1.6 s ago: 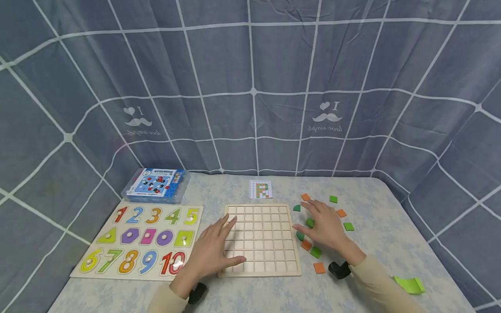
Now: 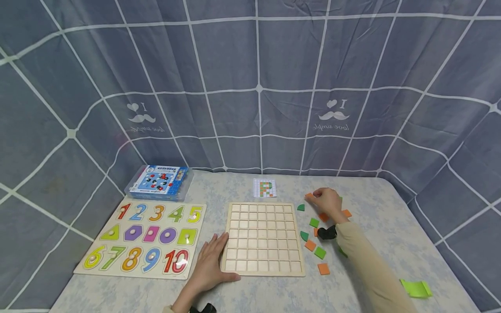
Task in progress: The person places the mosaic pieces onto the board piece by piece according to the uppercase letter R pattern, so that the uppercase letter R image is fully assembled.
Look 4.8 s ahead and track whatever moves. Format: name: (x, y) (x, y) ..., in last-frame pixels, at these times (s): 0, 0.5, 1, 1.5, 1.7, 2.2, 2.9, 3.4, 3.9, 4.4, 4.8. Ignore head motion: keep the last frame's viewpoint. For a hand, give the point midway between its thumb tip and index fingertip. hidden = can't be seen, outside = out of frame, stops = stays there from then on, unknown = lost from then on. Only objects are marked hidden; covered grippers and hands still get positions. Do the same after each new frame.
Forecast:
orange square tile: (308, 197) (310, 197) (312, 198) (305, 197) (294, 198) (269, 206) (254, 214) stops
right hand: (309, 197) (308, 197) (310, 199) (303, 198) (292, 199) (266, 205) (251, 212) (251, 213) (251, 214) (252, 214) (267, 207)

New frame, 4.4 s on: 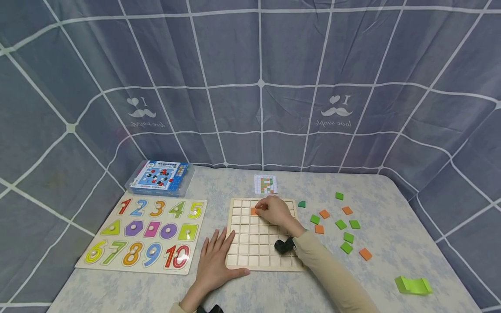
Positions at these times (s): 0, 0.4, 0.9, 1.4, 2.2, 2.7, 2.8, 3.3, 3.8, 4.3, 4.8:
green square tile: (315, 219) (315, 219) (315, 219) (315, 219) (316, 217) (316, 217) (315, 217) (306, 214) (275, 214) (256, 219) (254, 220)
right hand: (253, 210) (268, 204) (296, 206) (307, 211) (310, 219) (310, 219) (310, 218) (302, 213) (272, 214) (253, 218) (252, 218)

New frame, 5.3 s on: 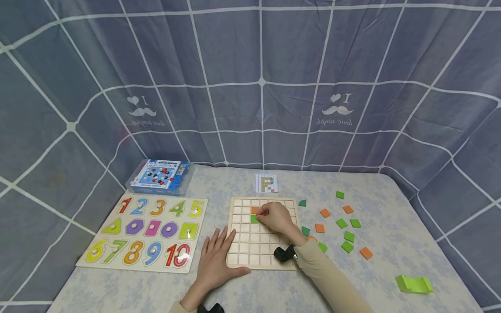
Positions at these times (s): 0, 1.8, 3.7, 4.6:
orange square tile: (325, 213) (324, 214) (324, 211) (274, 217)
right hand: (253, 218) (320, 205) (320, 211) (271, 218)

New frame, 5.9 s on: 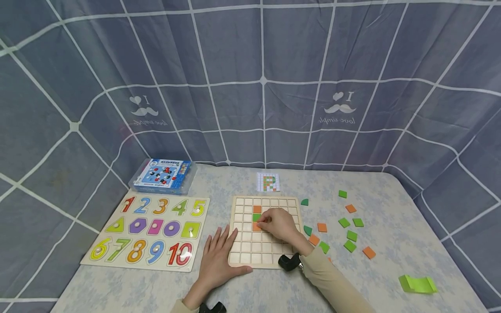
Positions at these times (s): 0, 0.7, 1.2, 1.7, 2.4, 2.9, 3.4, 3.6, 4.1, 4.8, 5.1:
green square tile: (343, 194) (343, 194) (343, 194) (343, 193) (343, 192) (343, 193) (342, 194) (343, 194) (342, 193) (294, 201) (274, 219)
right hand: (255, 225) (257, 225) (295, 194) (328, 182) (338, 189) (338, 192) (339, 194) (340, 194) (338, 192) (293, 202) (272, 220)

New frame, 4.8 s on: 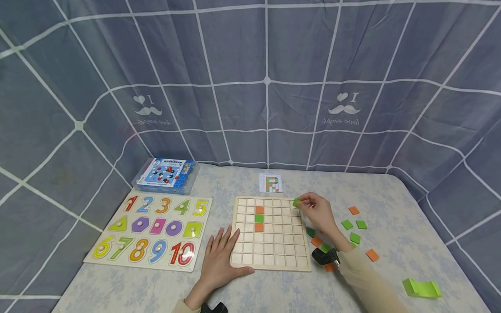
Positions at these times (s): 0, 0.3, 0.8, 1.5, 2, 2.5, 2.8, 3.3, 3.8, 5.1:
green square tile: (297, 203) (277, 220) (261, 236) stops
right hand: (295, 203) (275, 221) (258, 235) (256, 236) (257, 237) (257, 238) (257, 238) (278, 226) (303, 219) (319, 228)

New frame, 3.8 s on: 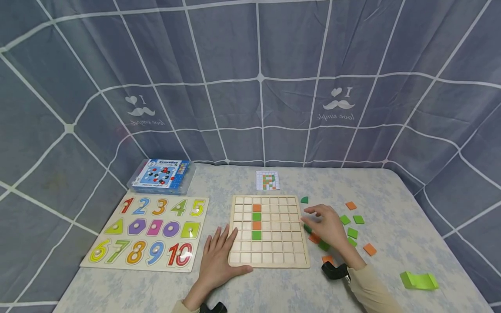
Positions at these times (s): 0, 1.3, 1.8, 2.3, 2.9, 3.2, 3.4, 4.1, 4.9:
orange square tile: hidden (322, 224) (323, 225) (324, 224) (291, 227) (269, 237) (259, 243) (256, 246) (256, 246)
right hand: (301, 216) (317, 225) (319, 227) (320, 227) (287, 231) (266, 240) (255, 246) stops

